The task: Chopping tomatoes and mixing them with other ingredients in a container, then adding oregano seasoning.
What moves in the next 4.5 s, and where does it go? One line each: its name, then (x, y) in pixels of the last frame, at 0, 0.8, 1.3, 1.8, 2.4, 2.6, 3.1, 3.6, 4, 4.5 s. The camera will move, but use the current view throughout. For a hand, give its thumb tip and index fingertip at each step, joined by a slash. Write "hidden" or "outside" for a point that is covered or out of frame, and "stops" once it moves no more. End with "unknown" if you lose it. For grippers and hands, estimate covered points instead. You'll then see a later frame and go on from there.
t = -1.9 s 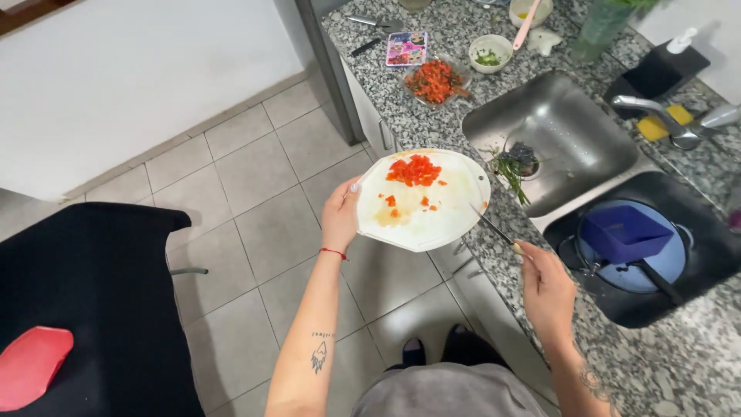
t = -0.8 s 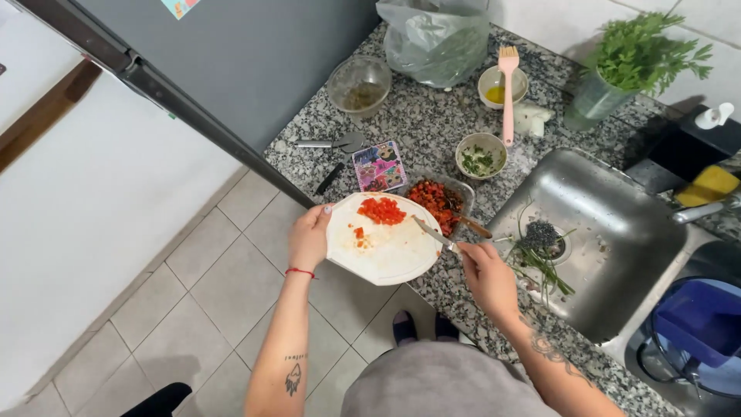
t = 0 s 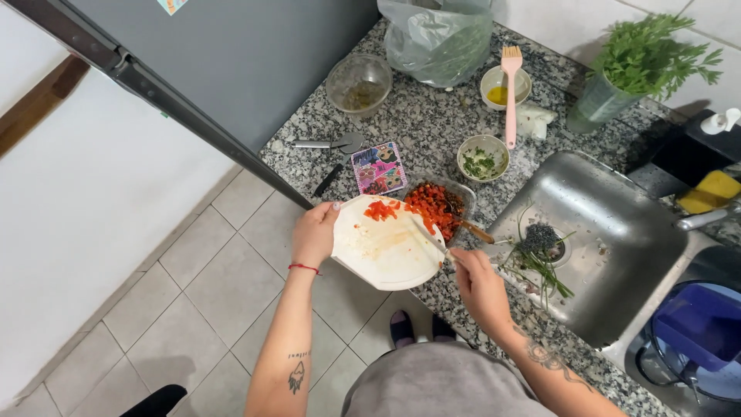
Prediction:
small white cutting board: (387, 241) (393, 243) (384, 240) (374, 233) (379, 230) (378, 231) (343, 241) (348, 241) (344, 243) (341, 244)
small pale-handled knife: (435, 242) (382, 250) (422, 231) (441, 230) (434, 234) (427, 236) (454, 223) (437, 247) (453, 226) (462, 229)
left hand: (336, 204)/(344, 205) (345, 203)/(351, 205) (334, 199)/(341, 202) (324, 196)/(330, 198) (334, 189)/(339, 191) (333, 191)/(337, 191) (284, 214)/(291, 212) (290, 212)/(296, 211) (285, 214)/(290, 214) (282, 215)/(289, 215)
right hand: (459, 264)/(453, 252) (403, 275)/(397, 257) (433, 256)/(428, 238) (456, 258)/(451, 243) (453, 264)/(448, 250) (448, 268)/(441, 253) (467, 247)/(464, 235) (443, 271)/(438, 253) (464, 251)/(462, 235) (466, 253)/(466, 231)

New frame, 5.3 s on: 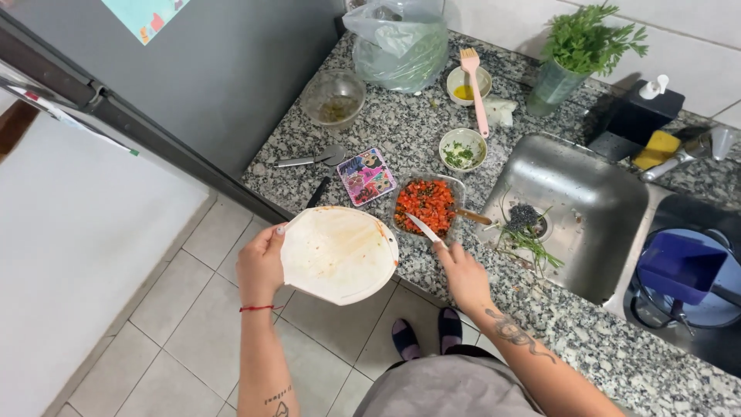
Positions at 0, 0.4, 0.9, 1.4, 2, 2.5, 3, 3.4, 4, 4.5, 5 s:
small white cutting board: (339, 255) (352, 263) (622, 367) outside outside stops
small pale-handled knife: (428, 232) (473, 254) outside outside hidden hidden hidden hidden hidden hidden hidden
left hand: (279, 228)/(284, 229) (292, 245)/(301, 240) (582, 316)/(581, 310) outside outside outside outside outside outside outside outside
right hand: (457, 265)/(439, 245) (498, 281)/(488, 262) outside outside outside outside outside outside outside outside outside

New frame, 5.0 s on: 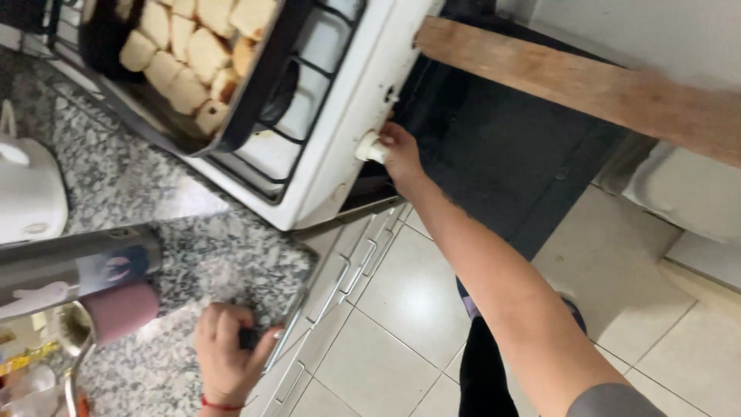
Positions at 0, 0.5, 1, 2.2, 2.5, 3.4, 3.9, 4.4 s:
orange cloth: (490, 189) (445, 155) (397, 119) (535, 208) (631, 287) outside outside outside
black baking tray: hidden hidden hidden (498, 113) (557, 164) outside outside outside
pizza: hidden hidden hidden (470, 114) (537, 171) outside outside outside
left hand: (279, 330)/(249, 327) (276, 327)/(243, 325) (275, 327)/(244, 327) (276, 329)/(244, 325) (276, 329)/(247, 328) outside outside outside
right hand: (375, 148)/(380, 137) (348, 124)/(349, 110) (390, 150)/(399, 142) (513, 226)/(524, 202) (603, 300)/(610, 275) outside outside outside

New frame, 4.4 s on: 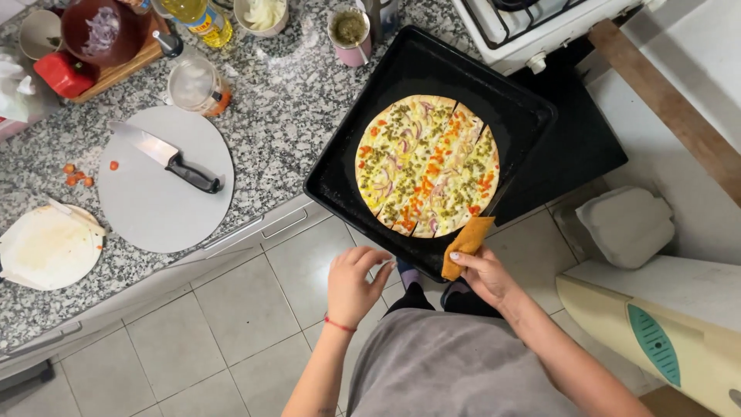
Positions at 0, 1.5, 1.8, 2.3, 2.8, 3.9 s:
orange cloth: (465, 246) (469, 249) (470, 250) (470, 250) (465, 241) (495, 263)
black baking tray: (428, 151) (434, 159) (435, 161) (433, 163) (428, 154) (438, 187)
pizza: (427, 166) (430, 146) (428, 147) (435, 151) (429, 146) (436, 169)
left hand: (392, 263)/(390, 260) (342, 149)/(349, 145) (346, 154)/(349, 149) (354, 156)/(360, 163) (382, 184)/(385, 191) (384, 211)/(380, 213)
right hand: (453, 258)/(456, 238) (454, 261)/(461, 243) (454, 261)/(461, 244) (454, 260)/(459, 245) (450, 258)/(454, 233) (484, 280)/(487, 264)

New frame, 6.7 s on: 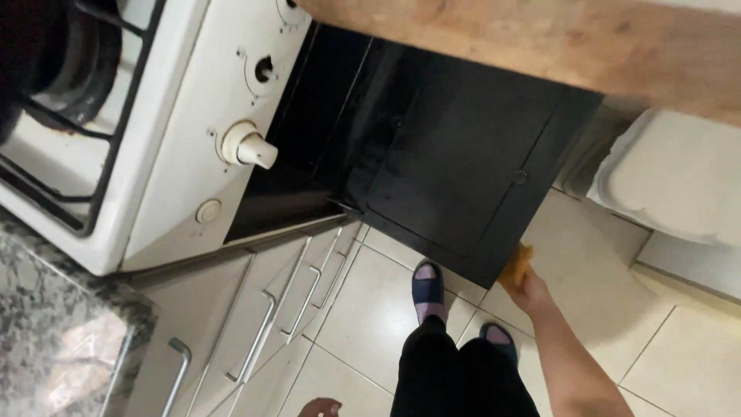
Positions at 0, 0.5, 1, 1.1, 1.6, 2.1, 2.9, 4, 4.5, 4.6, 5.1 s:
orange cloth: (518, 265) (489, 252) (400, 159) (400, 195) outside outside stops
oven door: (469, 162) (437, 154) hidden hidden hidden hidden hidden hidden hidden hidden hidden
right hand: (519, 253)/(507, 254) (478, 238)/(466, 236) (361, 165)/(364, 167) (359, 202)/(358, 201) outside outside outside outside outside outside unknown

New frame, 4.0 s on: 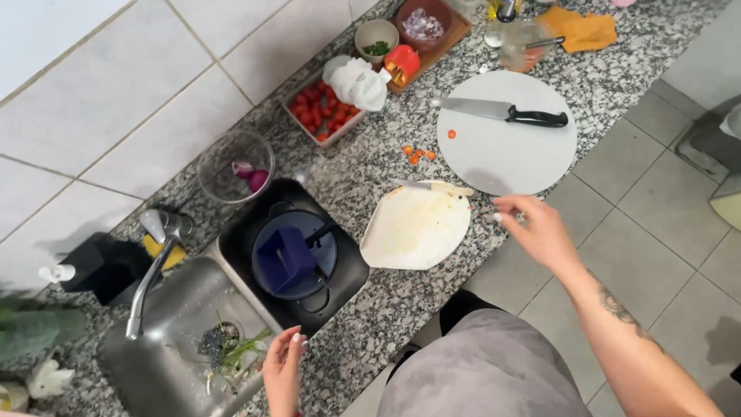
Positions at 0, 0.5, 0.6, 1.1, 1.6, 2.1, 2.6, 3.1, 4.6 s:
cooking oil bottle: (504, 7) (504, 7) outside outside (440, 282) outside outside outside outside
yellow bottle cap: outside outside outside (533, 54) (486, 411) outside outside hidden outside
right hand: (500, 216)/(493, 203) outside outside outside (484, 326)/(420, 308) outside outside outside outside

